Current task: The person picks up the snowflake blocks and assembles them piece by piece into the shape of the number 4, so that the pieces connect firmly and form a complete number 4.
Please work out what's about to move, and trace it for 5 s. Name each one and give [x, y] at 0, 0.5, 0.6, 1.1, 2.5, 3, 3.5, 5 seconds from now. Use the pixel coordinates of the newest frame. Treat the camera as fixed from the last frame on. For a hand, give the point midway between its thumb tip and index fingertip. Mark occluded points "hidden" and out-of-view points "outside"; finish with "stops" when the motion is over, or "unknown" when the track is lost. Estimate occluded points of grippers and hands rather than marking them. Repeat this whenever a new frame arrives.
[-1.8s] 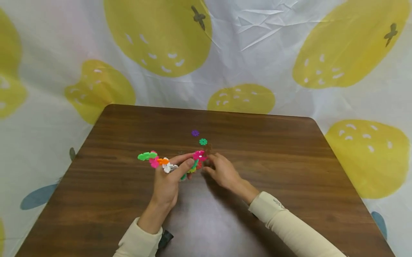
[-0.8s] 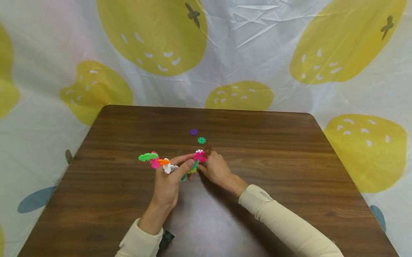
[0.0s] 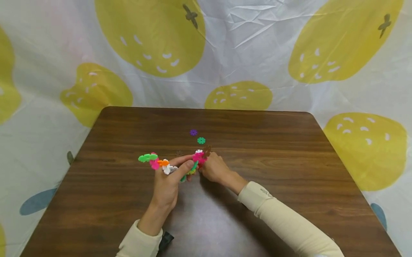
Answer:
red snowflake block: [201, 166] [201, 166] [201, 166] [202, 165] [206, 153] [212, 146] [211, 141] [197, 136]
right hand: [202, 165] [203, 166] [204, 167] [204, 167] [208, 154] [213, 147] [214, 140] [210, 140]

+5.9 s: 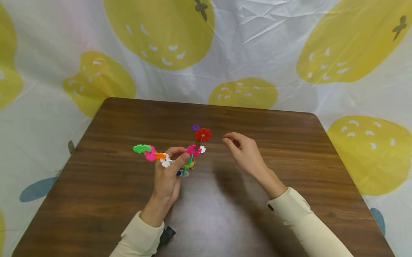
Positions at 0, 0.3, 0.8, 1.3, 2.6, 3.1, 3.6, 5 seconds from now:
white snowflake block: [202, 149] [202, 149] [202, 149] [201, 149] [215, 151] [216, 148] [218, 148] [214, 152]
left hand: [190, 151] [191, 151] [191, 151] [192, 151] [194, 151] [194, 152] [194, 152] [199, 153]
right hand: [225, 138] [222, 141] [212, 144] [203, 146] [218, 148] [219, 147] [221, 146] [214, 146]

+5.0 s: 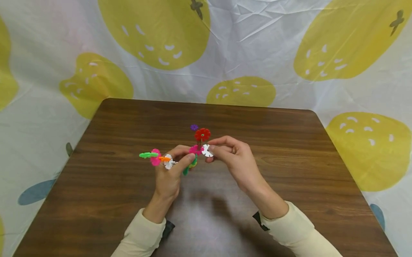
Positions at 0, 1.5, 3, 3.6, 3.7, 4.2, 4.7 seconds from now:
multicolored snowflake block assembly: [172, 162] [162, 161] [167, 163] stops
red snowflake block: [203, 134] [192, 132] [200, 136] stops
white snowflake block: [207, 151] [197, 149] [202, 152] stops
left hand: [197, 152] [185, 150] [190, 153] stops
right hand: [211, 146] [211, 147] [194, 154] stops

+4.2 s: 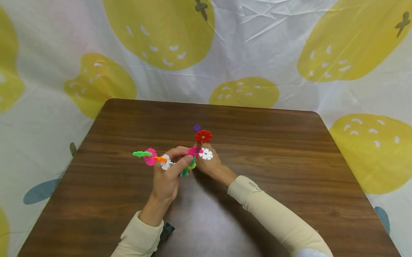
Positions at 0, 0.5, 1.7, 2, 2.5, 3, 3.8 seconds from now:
red snowflake block: [203, 136] [203, 137] [196, 134] [195, 134] [194, 133] [196, 132] [199, 133]
green snowflake block: hidden hidden [202, 158] [205, 157] [211, 153] [215, 149] [220, 147]
right hand: [196, 152] [196, 152] [204, 156] [207, 156] [212, 152] [215, 149] [222, 145]

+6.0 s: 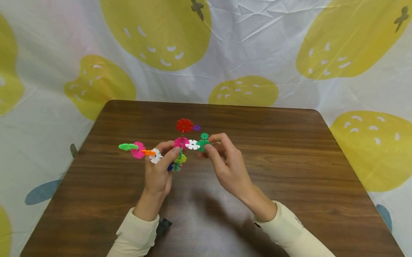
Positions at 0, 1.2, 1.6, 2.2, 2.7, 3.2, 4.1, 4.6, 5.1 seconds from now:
red snowflake block: [185, 126] [187, 127] [187, 128] [189, 130] [189, 130] [192, 130] [190, 132] [192, 133] [193, 134]
white snowflake block: [192, 145] [193, 147] [193, 148] [194, 148] [194, 148] [196, 149] [194, 152] stops
green snowflake block: [203, 146] [203, 148] [203, 149] [204, 149] [204, 150] [207, 151] [204, 153] [205, 155] [205, 156]
left hand: [182, 145] [182, 147] [182, 148] [183, 148] [183, 148] [184, 149] [183, 151] stops
right hand: [209, 145] [202, 153] [196, 153] [189, 150] [189, 148] [189, 150] [200, 150] [206, 143] [210, 137]

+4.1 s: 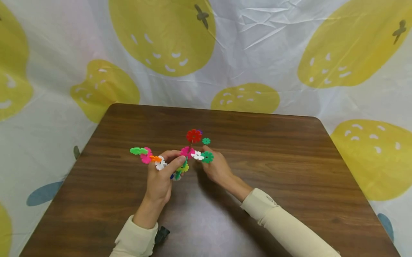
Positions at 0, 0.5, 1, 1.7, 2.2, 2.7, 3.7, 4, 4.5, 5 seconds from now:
multicolored snowflake block assembly: [164, 163] [165, 164] [166, 164] [169, 166] [171, 166] [173, 165] [172, 164] [172, 163] [169, 159] [174, 152]
red snowflake block: [194, 136] [195, 137] [197, 138] [202, 143] [204, 145] [206, 145] [205, 143] [205, 142] [204, 139] [214, 142]
white snowflake block: [198, 156] [199, 157] [199, 158] [203, 162] [205, 164] [207, 165] [206, 163] [206, 162] stops
green snowflake block: [207, 157] [208, 159] [208, 160] [211, 165] [214, 169] [216, 169] [215, 168] [215, 166] [212, 161] [207, 165]
brown snowflake block: hidden [205, 149] [210, 144] [212, 134] [212, 134] [211, 136] [208, 134] [212, 132] [210, 129] [224, 138]
left hand: [187, 155] [188, 155] [189, 156] [192, 158] [194, 160] [195, 160] [194, 158] [194, 158] [192, 154] [195, 150]
right hand: [202, 154] [208, 147] [213, 141] [219, 133] [218, 134] [217, 133] [211, 131] [216, 127] [214, 160] [210, 167]

